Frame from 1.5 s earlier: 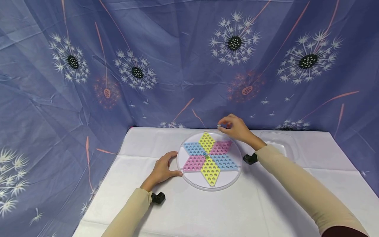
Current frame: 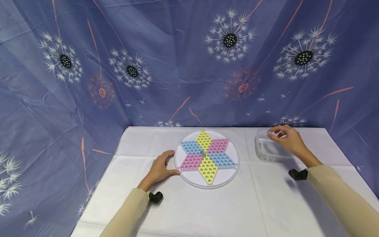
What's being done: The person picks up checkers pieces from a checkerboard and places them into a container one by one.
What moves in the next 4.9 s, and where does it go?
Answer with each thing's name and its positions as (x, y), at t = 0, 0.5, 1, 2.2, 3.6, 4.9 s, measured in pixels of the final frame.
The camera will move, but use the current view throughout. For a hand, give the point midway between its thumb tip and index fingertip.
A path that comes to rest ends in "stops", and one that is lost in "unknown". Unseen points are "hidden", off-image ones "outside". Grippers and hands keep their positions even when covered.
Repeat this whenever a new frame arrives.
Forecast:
pale glass marble: (269, 133) (266, 139) (266, 139) (260, 139) stops
right hand: (272, 134) (270, 138) (270, 139) (269, 138) (256, 135) (218, 140)

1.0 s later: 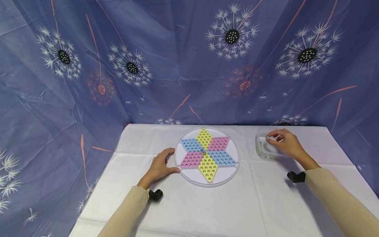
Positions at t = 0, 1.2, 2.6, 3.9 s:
right hand: (271, 138) (270, 136) (257, 133) (219, 138)

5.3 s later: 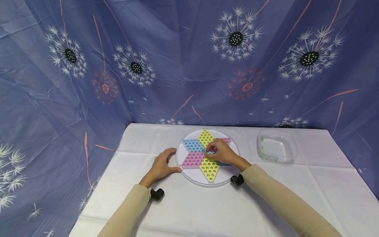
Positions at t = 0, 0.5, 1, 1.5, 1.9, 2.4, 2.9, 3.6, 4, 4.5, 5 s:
green glass marble: (206, 154) (206, 154) (205, 154) (206, 147) (205, 141) (205, 140) (213, 137) (246, 133) (263, 133) (270, 134) (266, 137)
right hand: (209, 155) (209, 156) (210, 155) (209, 148) (208, 142) (208, 142) (217, 140) (249, 135) (267, 134) (273, 135) (270, 138)

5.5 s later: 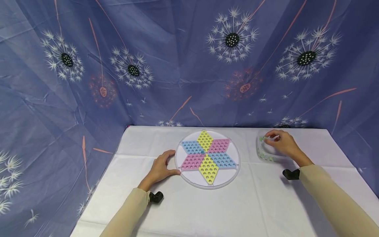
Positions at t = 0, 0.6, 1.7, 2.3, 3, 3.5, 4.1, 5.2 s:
green glass marble: (265, 138) (266, 146) hidden hidden hidden hidden hidden hidden
right hand: (268, 138) (268, 137) (257, 133) (234, 135) (215, 139) (207, 145) (205, 153) (206, 153)

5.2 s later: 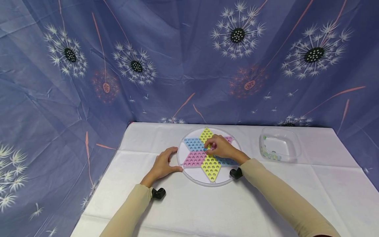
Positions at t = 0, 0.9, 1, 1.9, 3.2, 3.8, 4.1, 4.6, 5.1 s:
blue glass marble: (205, 149) (206, 143) (206, 142) (235, 134) (274, 133) (271, 134) (268, 136) (267, 138) (264, 139)
right hand: (208, 151) (210, 144) (210, 144) (239, 136) (279, 133) (275, 135) (272, 137) stops

